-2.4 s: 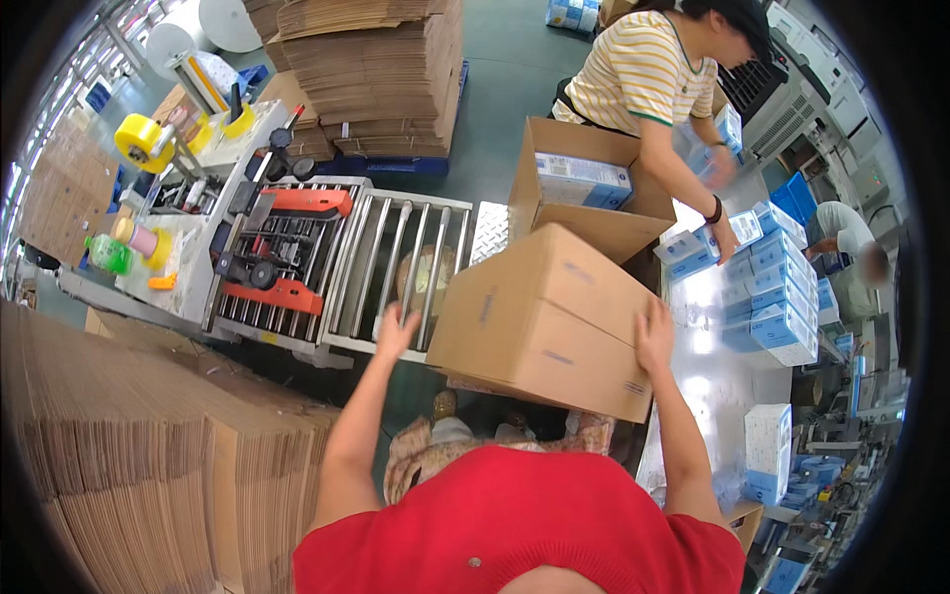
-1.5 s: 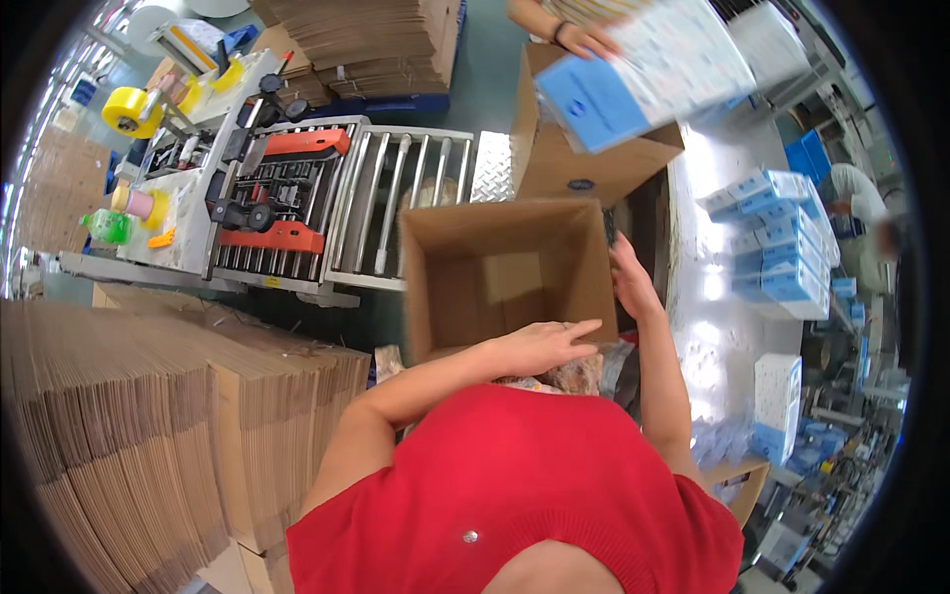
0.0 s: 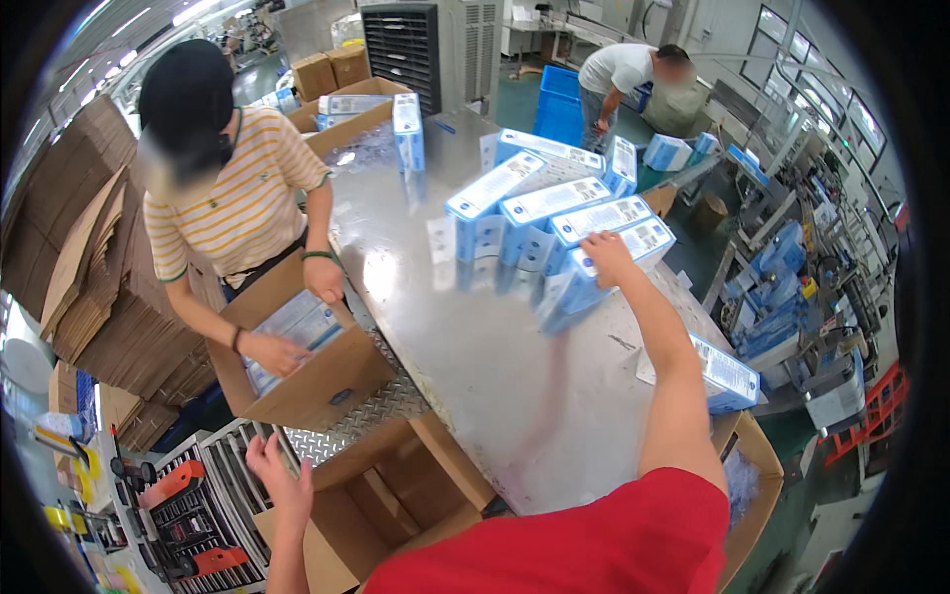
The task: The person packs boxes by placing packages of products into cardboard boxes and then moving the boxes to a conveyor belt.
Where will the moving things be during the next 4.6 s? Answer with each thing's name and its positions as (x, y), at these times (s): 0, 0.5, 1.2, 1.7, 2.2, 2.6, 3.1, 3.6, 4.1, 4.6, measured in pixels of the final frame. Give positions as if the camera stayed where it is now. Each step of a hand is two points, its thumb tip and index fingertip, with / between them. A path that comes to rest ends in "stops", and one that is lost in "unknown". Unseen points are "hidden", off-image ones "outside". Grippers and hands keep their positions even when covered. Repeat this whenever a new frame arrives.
blue and white product package: (609, 270) (487, 375) (361, 509) (393, 540) (406, 530) (406, 530) (406, 530) (406, 530) hidden hidden
blue and white product package: (591, 229) (608, 246) (482, 304) (387, 496) (390, 508) stops
blue and white product package: (549, 217) (549, 217) (549, 217) (549, 217) (540, 234) (474, 309) (472, 347) (378, 408) (406, 549) (402, 547)
blue and white product package: hidden hidden hidden hidden (591, 222) (591, 222) (595, 230) (554, 321) (391, 419) (361, 506)
left hand: (304, 465)/(274, 436) (518, 393)/(514, 356) (384, 517)/(354, 489) (446, 539)/(438, 513) (414, 513)/(406, 490) (462, 368)/(446, 308) (475, 359)/(477, 320) (344, 498)/(297, 435) (430, 542)/(413, 512) (412, 534)/(394, 514)
right hand: (598, 279)/(585, 249) (609, 258)/(600, 220) (514, 355)/(510, 286) (380, 516)/(350, 501) (516, 264)/(496, 226) (471, 303)/(466, 268) (601, 253)/(613, 208) (583, 335)/(585, 298) (479, 413)/(466, 354) (370, 499)/(355, 487)

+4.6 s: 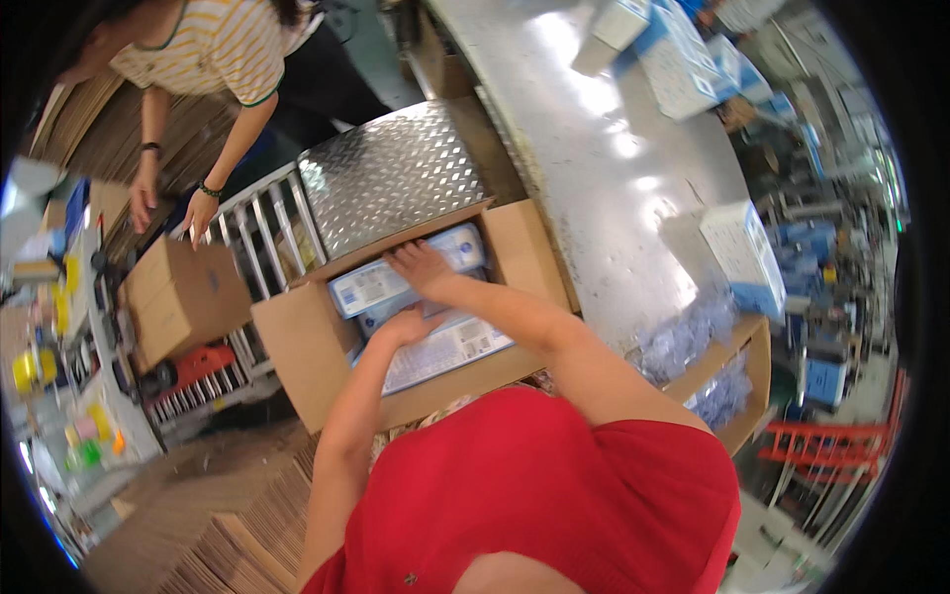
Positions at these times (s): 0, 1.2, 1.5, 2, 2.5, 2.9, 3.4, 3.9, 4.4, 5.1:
brown cardboard box: (416, 312) (416, 312) (416, 312) (416, 312) (416, 312) (416, 312) (416, 312) (416, 312) (400, 285) (367, 303)
blue and white product package: (408, 272) (435, 249) (435, 249) (435, 249) (435, 249) (435, 249) hidden hidden hidden hidden
blue and white product package: (677, 67) (677, 67) (677, 67) (614, 66) (598, 184) (605, 90) (414, 279) (398, 326) (315, 411) (315, 411)
blue and white product package: hidden hidden (711, 89) (711, 89) (686, 85) (655, 141) (577, 119) (400, 253) (386, 250) (340, 267)
left hand: (442, 324)/(422, 300) (395, 270)/(394, 249) (413, 242)/(409, 223) (537, 155)/(545, 126) (602, 199)/(620, 165) (533, 161)/(485, 88) (398, 300)/(387, 255) (417, 319)/(410, 284) (307, 357)/(302, 349) (387, 404)/(360, 351)
right hand: (406, 273)/(391, 257) (593, 250)/(589, 241) (559, 172)/(562, 155) (638, 89)/(669, 67) (694, 108)/(715, 94) (681, 177)/(680, 130) (625, 164)/(626, 100) (422, 254)/(388, 226) (358, 274)/(351, 240) (394, 285)/(390, 258)

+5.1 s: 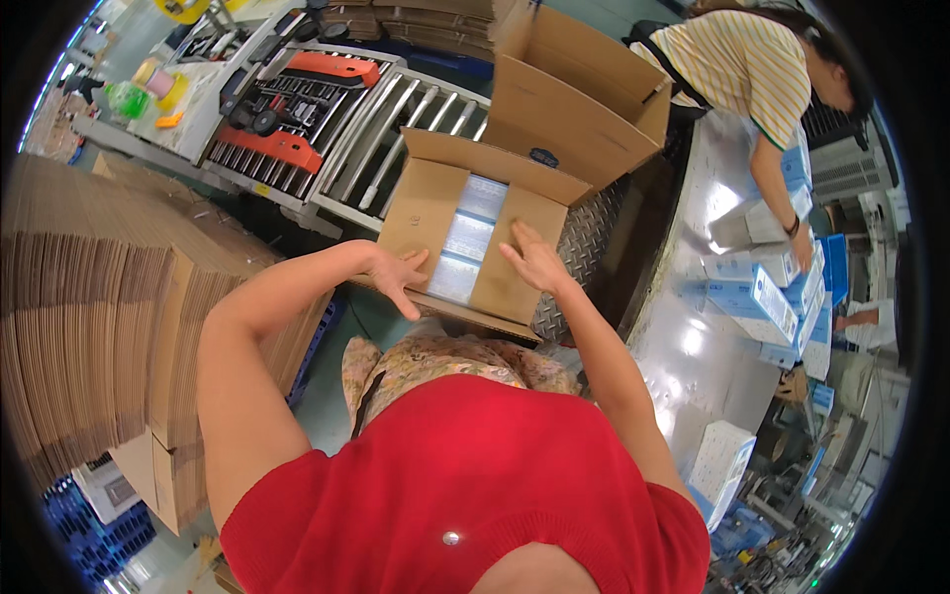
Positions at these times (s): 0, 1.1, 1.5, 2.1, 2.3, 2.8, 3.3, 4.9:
brown cardboard box: (475, 238) (400, 116) (343, 90) (239, 96) (239, 96) (239, 96) (239, 96) hidden
left hand: (409, 316)/(424, 264) (376, 84)/(366, 68) (358, 79)/(347, 60) unknown
right hand: (505, 247)/(516, 229) (452, 136)/(492, 121) (389, 84)/(428, 65) (437, 140)/(438, 142) (457, 163)/(458, 164) (461, 153)/(463, 156) (471, 141)/(467, 141) (630, 7)/outside

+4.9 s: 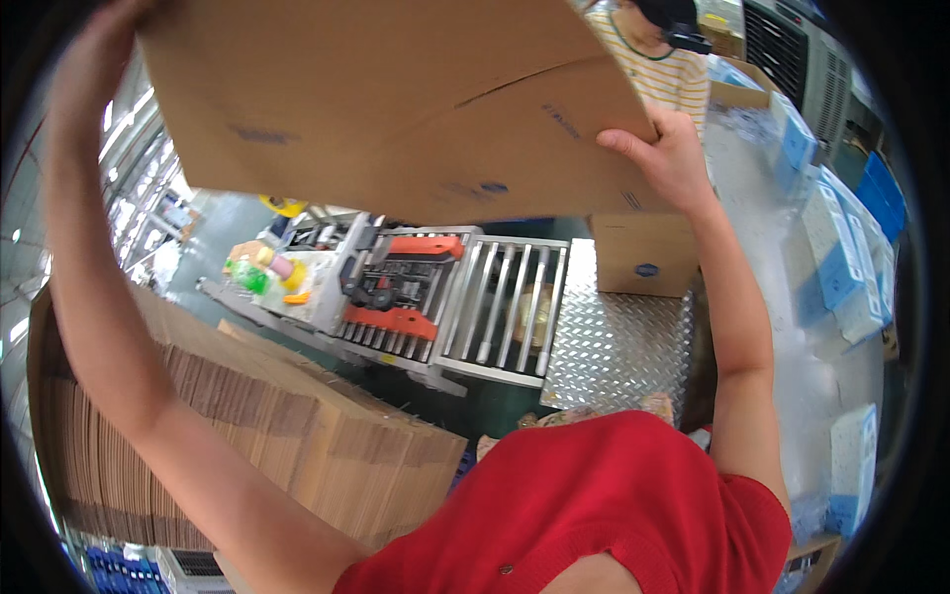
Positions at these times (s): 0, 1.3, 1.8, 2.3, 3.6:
brown cardboard box: (401, 104) (566, 303) (547, 306) (586, 326) (581, 353)
left hand: outside (470, 321)/(485, 290) (520, 375)/(506, 360) (514, 285)/(517, 274) (479, 336)/(482, 328)
right hand: (598, 148)/(608, 120) (674, 289)/(682, 261) (525, 324)/(508, 294) (646, 319)/(663, 292) (648, 385)/(666, 387)

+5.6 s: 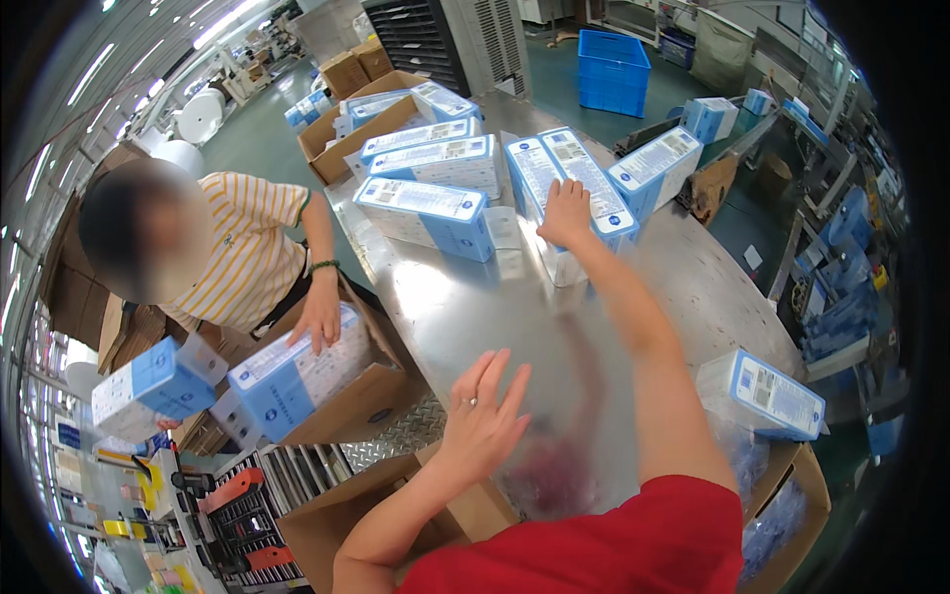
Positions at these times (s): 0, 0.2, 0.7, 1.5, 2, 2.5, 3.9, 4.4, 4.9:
blue and white product package: (543, 205) (528, 220) (560, 399) (506, 451) (304, 494) (430, 534) (449, 534) stops
blue and white product package: (655, 172) (655, 172) (655, 172) (595, 317) (446, 385) (274, 530) (339, 450) (304, 516) (284, 535)
left hand: (519, 418)/(522, 371) (526, 392)/(528, 333) (558, 420)/(578, 375) (476, 464)/(482, 420) (332, 539)/(305, 504) (434, 548)/(424, 525) (328, 536)/(338, 545) (303, 518)/(318, 530) (294, 556)/(304, 564)
right hand: (540, 227)/(562, 183) (553, 275)/(562, 219) (565, 206)/(586, 183) (590, 314)/(578, 257) (531, 322)/(543, 273) (368, 448)/(359, 417) (429, 411)/(400, 400) (426, 433)/(397, 414) (398, 448)/(364, 425)

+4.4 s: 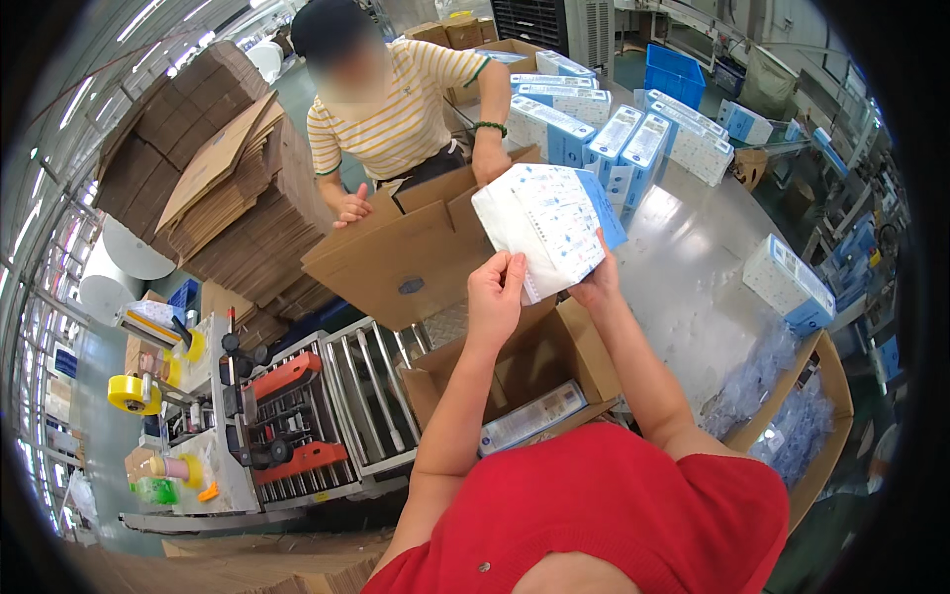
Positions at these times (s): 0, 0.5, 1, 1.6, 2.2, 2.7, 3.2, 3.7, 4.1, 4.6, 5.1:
blue and white product package: (546, 229) (536, 234) (545, 238) (566, 229) (567, 248) (460, 350) (529, 392) (528, 383) stops
blue and white product package: (641, 160) (641, 160) (641, 160) (641, 160) (641, 160) (641, 160) (641, 160) (636, 154) (678, 209) (650, 154) (550, 379)
blue and white product package: (692, 147) (692, 147) (692, 147) (692, 147) (692, 147) (692, 147) (692, 147) (692, 147) (692, 147) (654, 174) (659, 207)
left hand: (519, 257)/(520, 283) (521, 279)/(518, 301) (569, 273)/(556, 290) (570, 277)/(560, 286) (455, 339)/(459, 345) (392, 362)/(396, 360) (487, 335)/(488, 327) (604, 228)/(614, 219) (654, 267)/(663, 225) (605, 217)/(621, 188) (531, 425)/(530, 392)

